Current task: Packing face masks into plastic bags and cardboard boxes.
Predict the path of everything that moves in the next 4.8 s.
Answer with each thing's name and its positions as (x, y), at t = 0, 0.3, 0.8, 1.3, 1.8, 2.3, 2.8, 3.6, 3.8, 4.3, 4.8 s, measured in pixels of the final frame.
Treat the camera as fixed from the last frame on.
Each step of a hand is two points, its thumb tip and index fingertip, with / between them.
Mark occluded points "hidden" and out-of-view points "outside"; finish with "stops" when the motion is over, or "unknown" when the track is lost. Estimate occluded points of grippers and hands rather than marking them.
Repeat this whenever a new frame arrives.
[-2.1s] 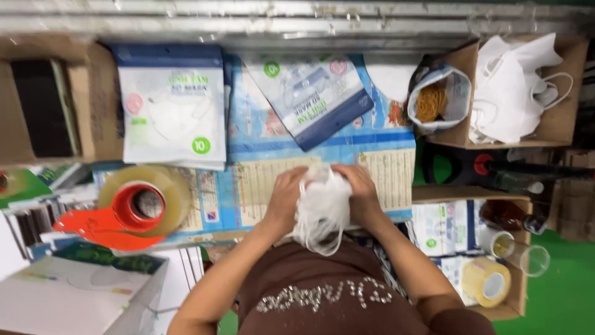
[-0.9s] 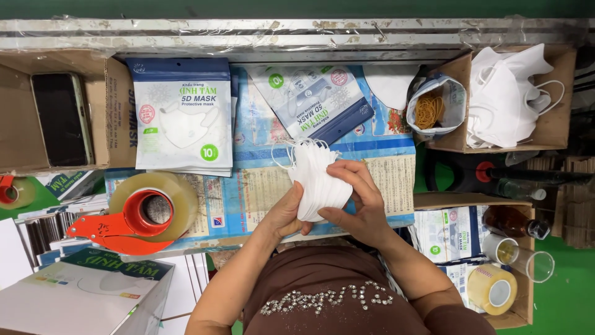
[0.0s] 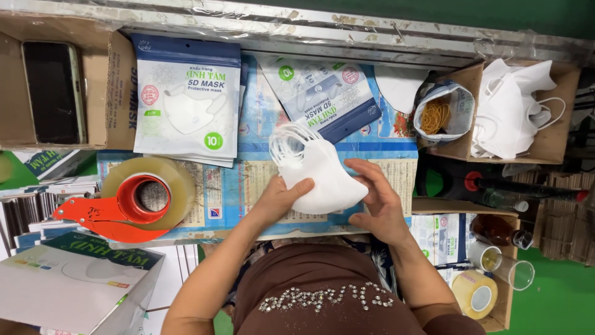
stack of white face masks: (322, 175) (324, 190) (346, 198) (385, 153) (380, 153) (365, 143) (380, 164) hidden hidden hidden hidden
blue and white mask bag: (325, 98) (325, 98) (325, 98) (325, 98) (319, 88) (322, 96) (323, 101) (335, 180) (355, 193) (370, 213) (358, 211)
left hand: (308, 181)/(317, 177) (316, 197)/(325, 177) (337, 181)/(347, 167) (336, 136)/(337, 129) (331, 123)/(332, 120) (326, 136)/(327, 127) (343, 153)/(343, 146) (370, 214)/(369, 192) (387, 214)/(394, 162) (374, 204)/(375, 196) (348, 188)/(338, 189)
right hand: (346, 218)/(351, 168) (323, 195)/(338, 154) (344, 201)/(338, 179) (361, 155)/(358, 139) (360, 159)/(364, 141) (346, 151)/(347, 133) (354, 169)/(350, 156) (359, 195)/(356, 180) (365, 210)/(359, 192) (379, 206)/(385, 184) (370, 218)/(372, 211)

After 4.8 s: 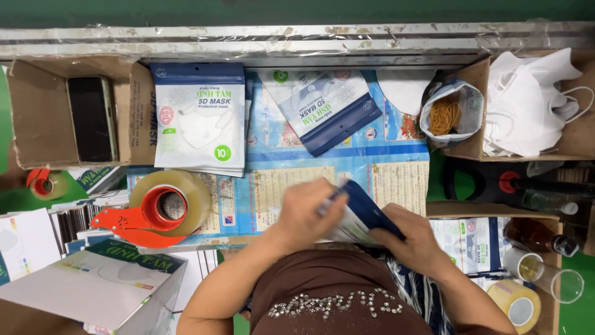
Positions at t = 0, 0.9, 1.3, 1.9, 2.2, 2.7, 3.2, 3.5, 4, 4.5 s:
blue and white mask bag: (358, 220) (211, 116) hidden hidden hidden hidden hidden hidden hidden hidden
stack of filled mask bags: (199, 117) (212, 124) (280, 196) (280, 175) (244, 189) outside outside (110, 315) hidden hidden
left hand: (344, 197)/(335, 198) (195, 114)/(172, 102) (246, 203)/(228, 168) (271, 197)/(261, 172) (221, 203)/(238, 189) outside outside (121, 310)/(127, 315) outside (280, 157)/(278, 155)
right hand: (374, 226)/(376, 219) (213, 121)/(222, 102) (320, 198)/(343, 149) (331, 228)/(319, 178) (310, 191)/(295, 171) (304, 174)/(297, 166) (312, 180)/(304, 169) (310, 185)/(301, 175) (297, 201)/(289, 189) (318, 58)/outside

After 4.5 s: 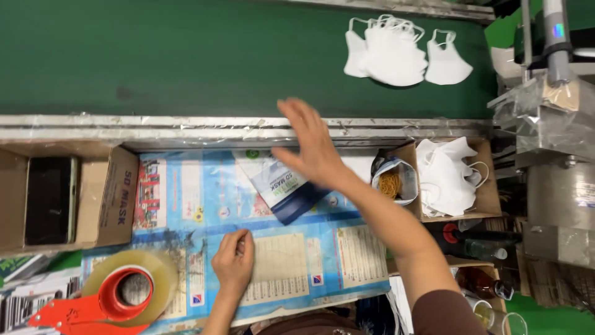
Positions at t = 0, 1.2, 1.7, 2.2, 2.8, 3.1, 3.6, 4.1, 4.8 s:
stack of white face masks: (390, 54) (262, 252) (337, 249) (274, 264) (304, 293) (313, 295) (349, 210) (344, 212) (351, 223)
blue and white mask bag: (284, 184) (284, 184) (284, 184) (284, 184) (284, 184) (284, 184) (284, 181) (284, 181) (273, 192)
left hand: (248, 235)/(246, 232) (265, 255)/(261, 241) (229, 284)/(257, 245) (283, 282)/(283, 262) (302, 304)/(310, 280) (295, 303)/(307, 283) (291, 204)/(292, 197) (295, 200)/(295, 195) (293, 221)/(291, 222)
right hand: (280, 152)/(287, 102) (294, 276)/(286, 228) (310, 285)/(303, 255) (291, 274)/(287, 243) (299, 281)/(295, 256) (302, 284)/(292, 253) (326, 220)/(321, 211) (321, 223)/(319, 209) (328, 236)/(325, 225)

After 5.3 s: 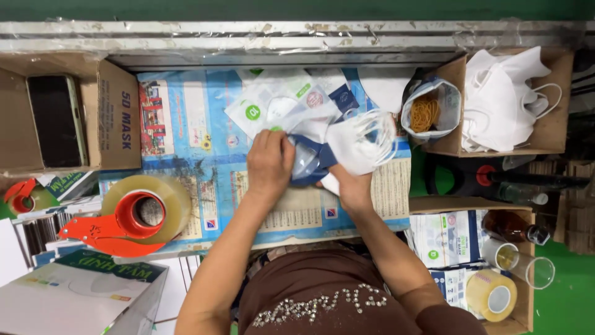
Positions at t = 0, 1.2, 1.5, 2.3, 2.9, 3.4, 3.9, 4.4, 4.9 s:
stack of white face masks: (359, 145) (372, 166) (342, 194) hidden hidden hidden hidden hidden hidden
blue and white mask bag: (302, 140) (302, 150) (301, 171) (327, 214) (308, 198) (196, 117) (190, 119) stops
stack of white face masks: hidden hidden hidden hidden hidden outside outside (300, 200) (293, 211)
left hand: (296, 147)/(294, 143) (320, 177)/(316, 163) (325, 194)/(321, 184) (325, 207)/(316, 205) (283, 172)/(280, 172) (198, 126)/(153, 94) (233, 134)/(195, 97) (297, 203)/(299, 175) (292, 221)/(293, 198)
right hand: (327, 156)/(333, 141) (335, 182)/(333, 166) (330, 194)/(326, 170) (336, 206)/(334, 197) (345, 205)/(348, 206) (300, 41)/outside outside (310, 210)/(309, 173) (316, 217)/(315, 186)

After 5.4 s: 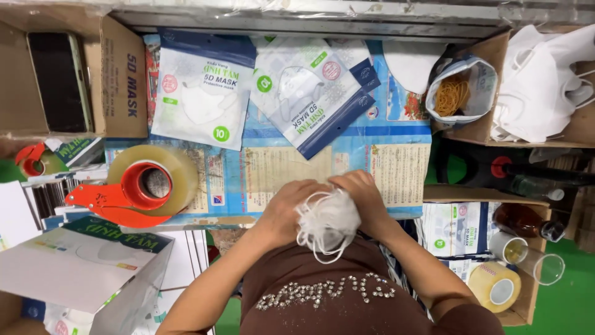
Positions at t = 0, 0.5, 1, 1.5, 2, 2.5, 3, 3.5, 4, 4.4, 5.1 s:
stack of white face masks: (327, 220) (334, 225) (403, 136) (398, 135) (384, 136) hidden hidden hidden hidden hidden hidden
blue and white mask bag: (309, 97) (309, 97) (313, 87) (314, 87) (304, 124) (334, 176) (342, 192) (327, 179) (201, 89) (200, 89) (188, 97)
stack of white face masks: hidden hidden hidden hidden hidden hidden hidden hidden outside outside (301, 187)
left hand: (320, 220)/(326, 194) (323, 215)/(334, 192) (328, 136)/(330, 122) (330, 127)/(331, 124) (346, 157)/(344, 152) (359, 212)/(356, 190) (342, 181)/(347, 169) (328, 161)/(325, 156) (202, 99)/(170, 78) (203, 105)/(176, 76) (300, 188)/(303, 161)
right hand: (332, 205)/(332, 183) (334, 205)/(330, 176) (372, 144)/(370, 131) (364, 148)/(366, 130) (349, 165)/(347, 151) (353, 191)/(354, 173) (355, 182)/(356, 163) (354, 200)/(360, 201) (298, 64)/(315, 4) outside (317, 192)/(316, 159)

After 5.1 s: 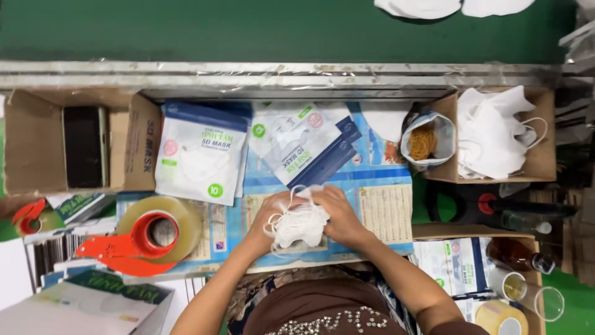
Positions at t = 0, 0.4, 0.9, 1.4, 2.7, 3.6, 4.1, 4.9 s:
stack of white face masks: (299, 223) (301, 211) (320, 244) (378, 174) (357, 184) (357, 207) hidden hidden
blue and white mask bag: (301, 147) (301, 147) (301, 147) (297, 137) (299, 144) (312, 193) (344, 231) (320, 224)
left hand: (299, 225)/(300, 201) (303, 243)/(299, 218) (311, 243)/(316, 222) (308, 174)/(311, 161) (319, 176)/(315, 174) (346, 216)/(343, 202) (348, 228)/(348, 205) (308, 213)/(305, 205)
right hand: (315, 230)/(311, 199) (322, 239)/(320, 203) (322, 241)/(319, 216) (352, 193)/(345, 189) (339, 193)/(337, 181) (337, 212)/(340, 180) (350, 235)/(352, 220) (354, 233)/(354, 233)

